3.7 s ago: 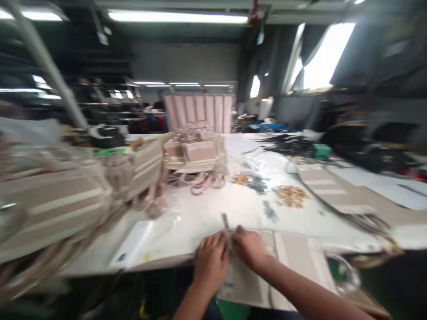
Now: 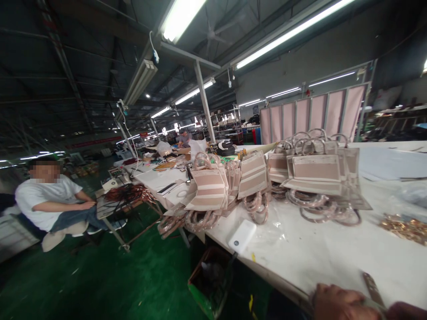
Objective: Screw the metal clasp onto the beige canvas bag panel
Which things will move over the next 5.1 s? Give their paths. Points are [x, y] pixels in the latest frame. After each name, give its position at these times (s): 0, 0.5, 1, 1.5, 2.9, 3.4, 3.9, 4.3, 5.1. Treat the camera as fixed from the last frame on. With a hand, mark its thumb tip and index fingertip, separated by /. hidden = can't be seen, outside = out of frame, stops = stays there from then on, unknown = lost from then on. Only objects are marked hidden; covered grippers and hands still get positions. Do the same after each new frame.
small silver clasp backing plate: hidden hidden hidden [388, 301] [385, 289] [382, 290] [380, 290] hidden hidden

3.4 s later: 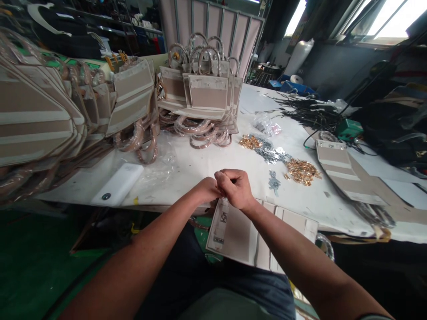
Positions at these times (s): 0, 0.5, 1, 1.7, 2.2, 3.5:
beige bag panel with brown front and handles: [260, 236] [259, 239] [261, 235] [235, 229] [263, 258] [235, 265]
right hand: [213, 172]/[222, 192] [223, 172]/[229, 196] [227, 174]/[232, 196] unknown

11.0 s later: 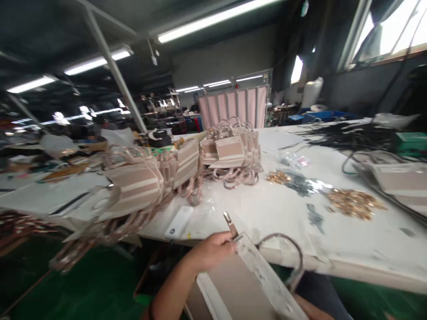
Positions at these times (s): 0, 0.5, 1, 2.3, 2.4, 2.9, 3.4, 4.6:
beige bag panel with handles: [240, 286] [232, 301] [223, 301] [236, 268] [237, 266] [239, 264] [239, 261] [236, 267]
small silver clasp backing plate: hidden hidden hidden hidden hidden hidden [304, 215] [260, 225]
left hand: [240, 245]/[245, 248] [230, 252]/[230, 251] unknown

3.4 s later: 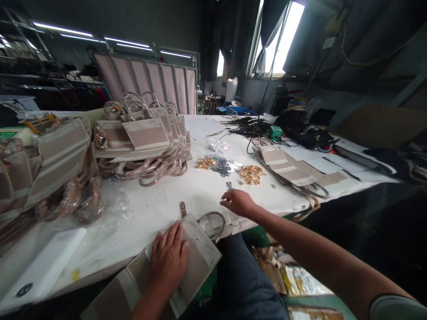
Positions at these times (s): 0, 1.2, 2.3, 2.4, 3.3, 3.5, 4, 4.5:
beige bag panel with handles: [160, 280] [155, 291] [168, 267] [167, 267] [157, 284] [156, 291] stops
small silver clasp backing plate: [223, 199] [185, 224] [193, 216] [190, 223] [191, 225] [190, 227] hidden hidden
small silver clasp backing plate: hidden hidden hidden hidden [221, 206] [197, 244] stops
left hand: [185, 243]/[184, 225] [185, 244]/[181, 226] [183, 226]/[185, 225] [183, 226]/[186, 225] [184, 229]/[186, 228] stops
right hand: [221, 205]/[220, 203] [189, 224]/[183, 229] [195, 215]/[194, 213] [211, 203]/[209, 201] [222, 203]/[221, 204] [200, 237]/[196, 241] [198, 238]/[194, 244] [198, 238]/[196, 239]

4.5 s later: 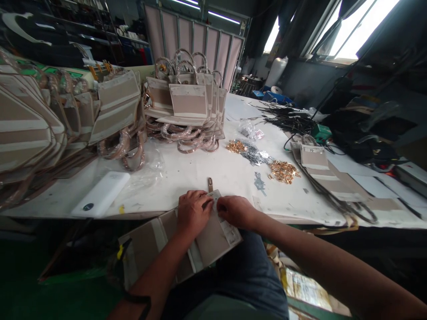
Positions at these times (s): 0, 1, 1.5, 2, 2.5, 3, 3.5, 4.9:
beige bag panel with handles: [181, 243] [184, 242] [181, 234] [190, 245] [189, 244] [188, 241] [188, 246] [190, 245]
small dark hand tool: hidden [246, 181] [239, 187] [230, 194] [234, 178] [226, 181] [213, 187] [225, 182]
left hand: [211, 201]/[213, 200] [210, 201]/[213, 201] [211, 210]/[211, 209] [211, 212]/[205, 202] [207, 199]/[204, 202] [206, 198]/[205, 196] stops
right hand: [222, 213]/[219, 213] [237, 173]/[237, 189] unknown

